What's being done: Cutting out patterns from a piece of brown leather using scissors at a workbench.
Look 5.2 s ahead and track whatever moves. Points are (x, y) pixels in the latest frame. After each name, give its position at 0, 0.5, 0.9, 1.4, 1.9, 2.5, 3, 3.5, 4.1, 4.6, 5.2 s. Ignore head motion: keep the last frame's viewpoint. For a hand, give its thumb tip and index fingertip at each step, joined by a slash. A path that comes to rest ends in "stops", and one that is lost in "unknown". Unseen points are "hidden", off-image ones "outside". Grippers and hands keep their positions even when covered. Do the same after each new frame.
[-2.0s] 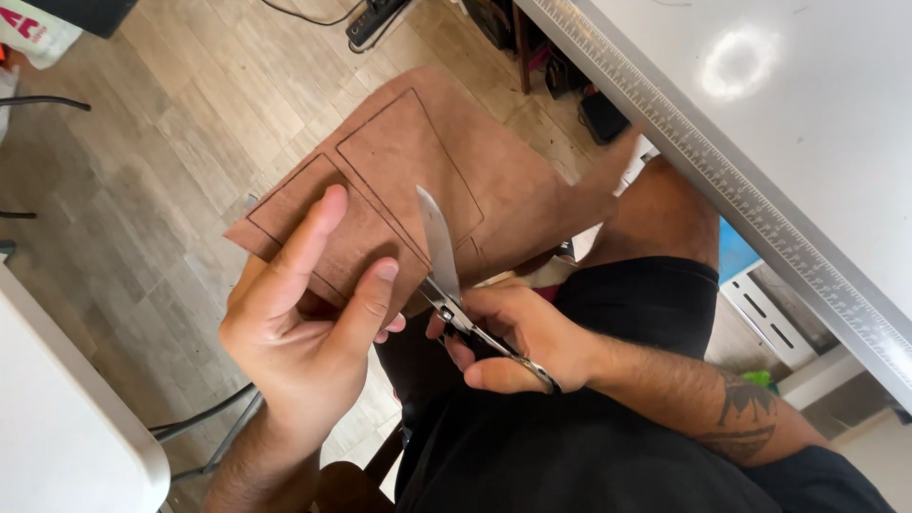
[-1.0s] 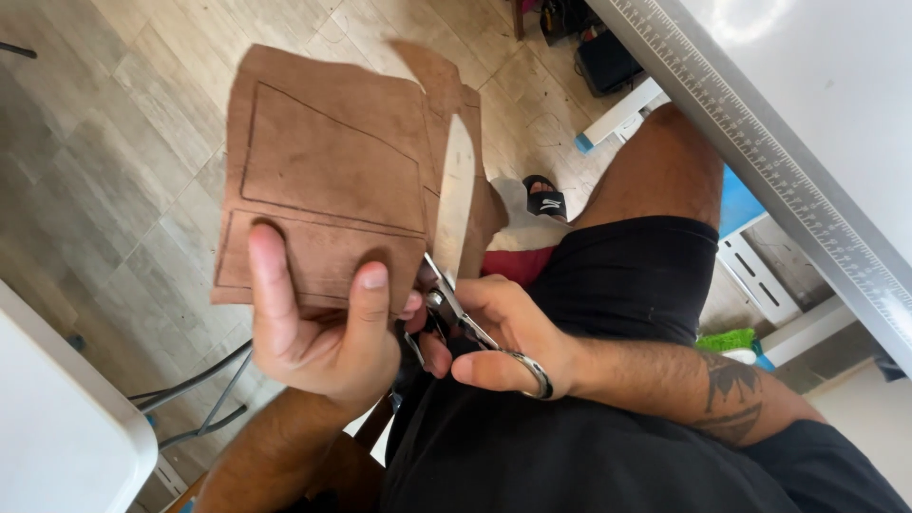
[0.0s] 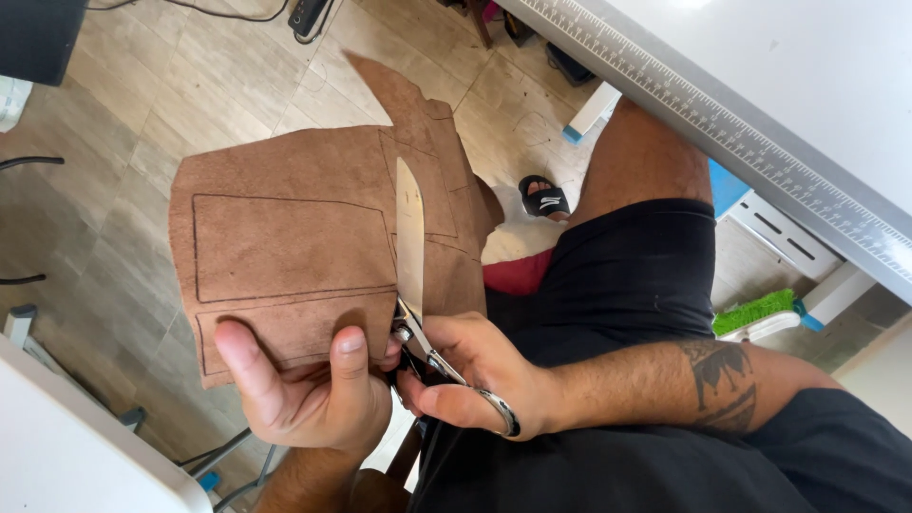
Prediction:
large metal scissors: (412, 328) (426, 322) (460, 328) (493, 322) (502, 317) (499, 319) (501, 321) (500, 326) (515, 311) (668, 180) outside
large brown leather sheet with traced patterns: (356, 235) (367, 226) (337, 260) (322, 296) (330, 293) (341, 281) (343, 283) (337, 278) (359, 256) (619, 156) (835, 73)
left hand: (344, 336)/(221, 339) (359, 322)/(246, 294) (373, 340)/(262, 302) (374, 340)/(250, 312) (375, 338)/(263, 295) (383, 331)/(278, 284) (386, 331)/(283, 284) (360, 306)/(271, 277) (379, 282)/(260, 234) outside/(805, 239) outside
right hand: (422, 395)/(397, 371) (437, 391)/(416, 351) (466, 380)/(459, 343) (498, 364)/(509, 338) (512, 354)/(507, 324) (507, 354)/(500, 320) (516, 345)/(499, 319) (507, 351)/(499, 334) (513, 358)/(514, 330) outside (860, 67)/(836, 51)

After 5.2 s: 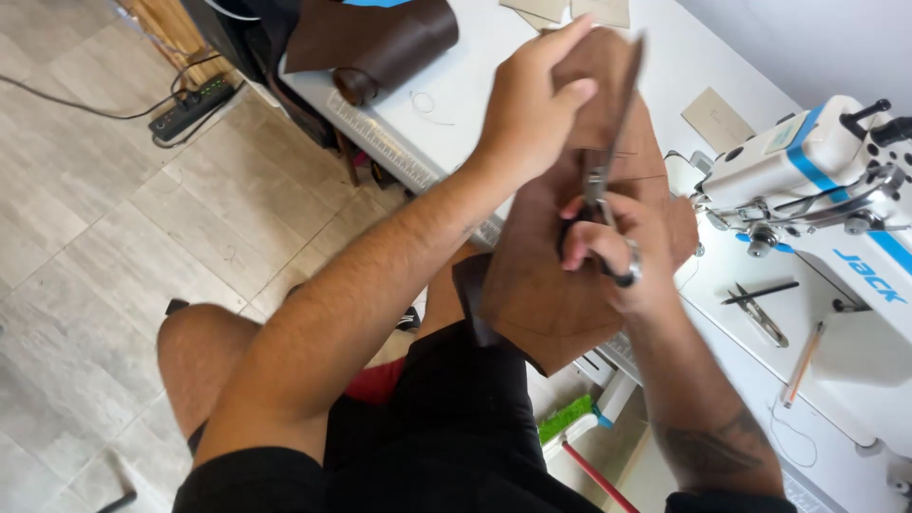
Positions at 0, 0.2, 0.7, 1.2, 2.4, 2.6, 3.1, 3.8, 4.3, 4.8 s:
large metal scissors: (597, 182) (565, 169) (555, 183) (552, 189) (551, 207) (551, 208) (561, 195) (561, 195) (563, 191) (561, 188)
large brown leather sheet with traced patterns: (570, 235) (579, 204) (582, 205) (585, 215) (583, 211) (584, 211) (592, 210) stops
left hand: (587, 83)/(590, 9) (547, 93)/(544, 36) (539, 96)/(520, 53) (534, 106)/(510, 62) (539, 99)/(507, 50) (539, 101)/(508, 51) (545, 112)/(515, 62) (546, 118)/(514, 67) (548, 126)/(519, 76) (547, 131)/(517, 79)
right hand: (577, 232)/(566, 223) (551, 207)/(542, 208) (542, 212)/(537, 204) (542, 210)/(541, 200) (543, 230)/(540, 218) (541, 231)/(540, 220) (547, 217)/(556, 218) (546, 220)/(552, 218) (549, 218)/(555, 213) (545, 214)/(547, 201)

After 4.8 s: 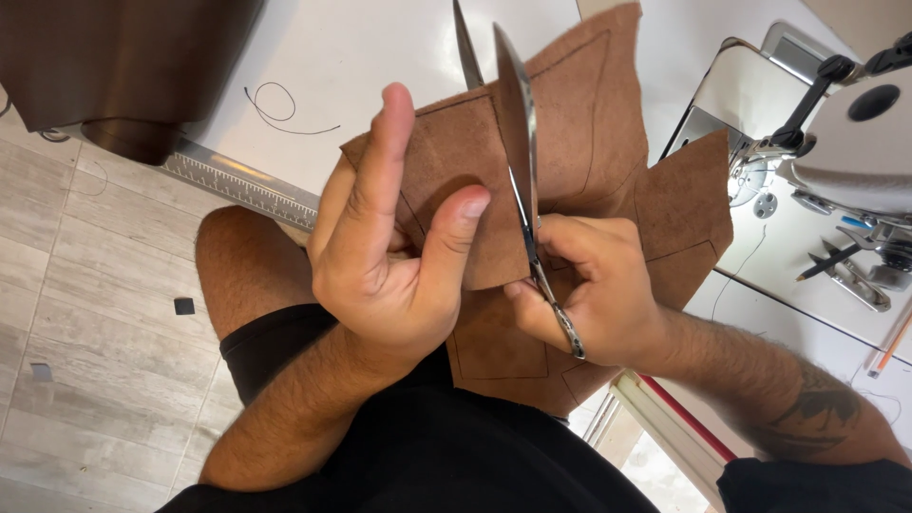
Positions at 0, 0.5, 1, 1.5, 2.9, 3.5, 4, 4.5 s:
large metal scissors: (530, 225) (540, 214) (534, 210) (526, 187) outside (571, 93) (666, 175) (613, 171)
large brown leather sheet with traced patterns: (591, 204) (599, 196) (599, 193) (611, 180) (518, 226) (518, 226) (531, 158) (525, 209)
small rectangular brown leather piece: hidden hidden hidden hidden (394, 268) (442, 267) (483, 104) (489, 121)
left hand: (477, 185)/(385, 110) (492, 193)/(413, 119) (487, 196)/(408, 123) (482, 185)/(407, 112) (390, 267)/(317, 177) (424, 265)/(430, 223) (502, 143)/(487, 81) (493, 144)/(514, 101)
right hand: (513, 281)/(511, 255) (536, 275)/(539, 259) (529, 270)/(529, 256) (508, 251)/(514, 234) (484, 49)/(482, 45) (516, 170)/(524, 135) (598, 227)/(606, 201) (564, 228)/(568, 202)

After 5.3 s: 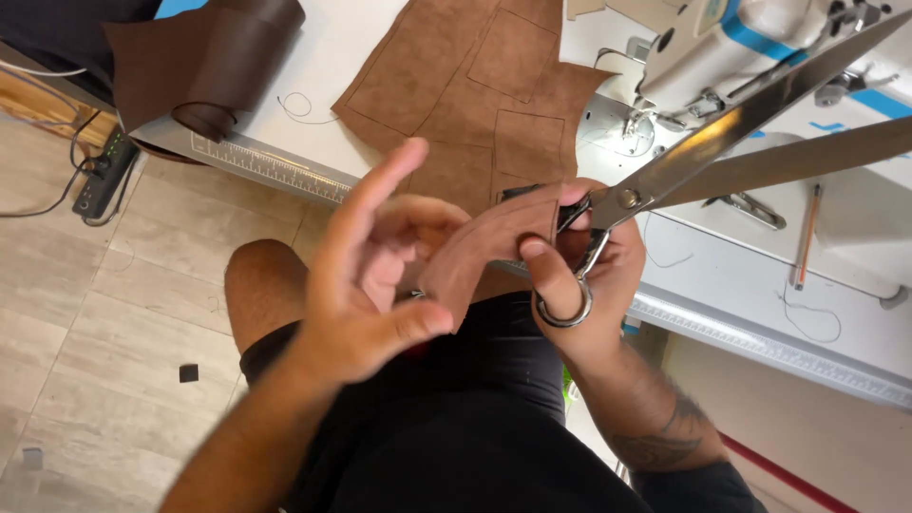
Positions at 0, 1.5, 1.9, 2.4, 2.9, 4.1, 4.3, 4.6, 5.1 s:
large metal scissors: (627, 198) (550, 153) (582, 160) (692, 288) (646, 302) (519, 320) (502, 323) stops
large brown leather sheet with traced patterns: (463, 93) (430, 136) (427, 167) (472, 122) (451, 194) stops
small rectangular brown leather piece: (484, 242) (470, 181) (487, 168) (581, 244) (530, 281) (423, 261) (433, 270) (435, 282) (433, 282)
left hand: (441, 315)/(405, 146) (429, 285)/(388, 222) (315, 239)/(260, 164) (407, 67)/(415, 51) (415, 258)/(424, 227) (465, 260)/(461, 278) (474, 269)/(465, 273) (495, 287)/(487, 280) (498, 292)/(485, 281)
right hand: (533, 240)/(560, 200) (498, 190)/(515, 161) (516, 193)/(540, 170) (606, 284)/(641, 263) (560, 303)/(596, 283) (487, 366)/(491, 321) (477, 370)/(478, 336) (479, 367)/(485, 346) (477, 360)/(486, 348)

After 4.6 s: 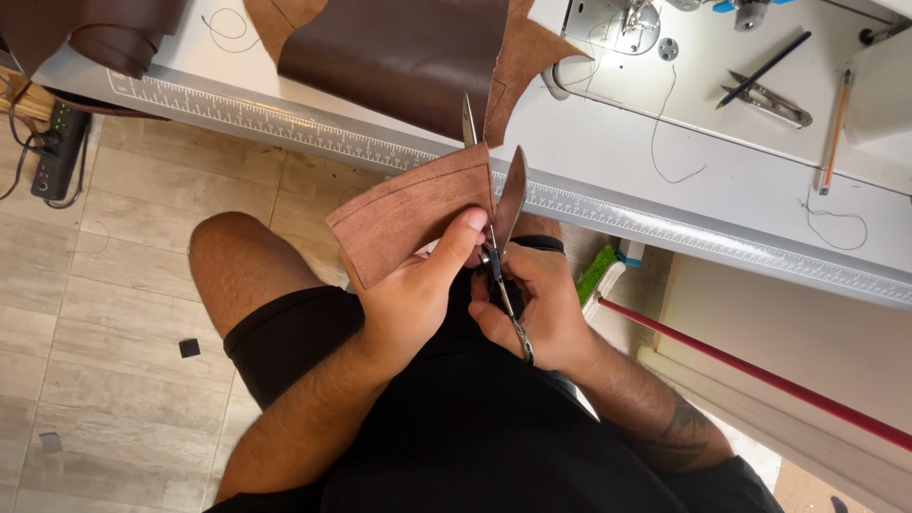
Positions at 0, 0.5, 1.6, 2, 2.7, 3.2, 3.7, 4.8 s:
left hand: (481, 210)/(471, 202) (486, 216)/(469, 204) (475, 212)/(469, 218) (461, 210)/(460, 209) (460, 214)/(462, 212) (457, 210)/(460, 258) (457, 211)/(460, 258) (465, 216)/(464, 264)

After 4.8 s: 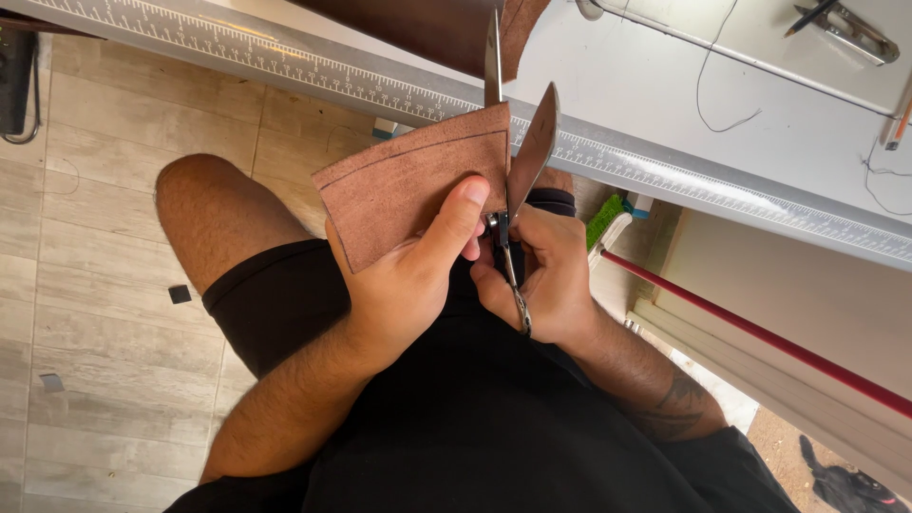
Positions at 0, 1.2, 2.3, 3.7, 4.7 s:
small rectangular brown leather piece: (412, 181) (406, 187) (414, 197) (417, 203) (430, 168)
left hand: (471, 177)/(468, 236) (466, 180)/(479, 186) (465, 183)/(464, 184) (472, 185)/(462, 246) (432, 228)/(400, 234)
right hand: (484, 264)/(486, 257) (482, 259)/(478, 247) (478, 263)/(487, 256) (478, 253)/(491, 260) (449, 258)/(455, 239)

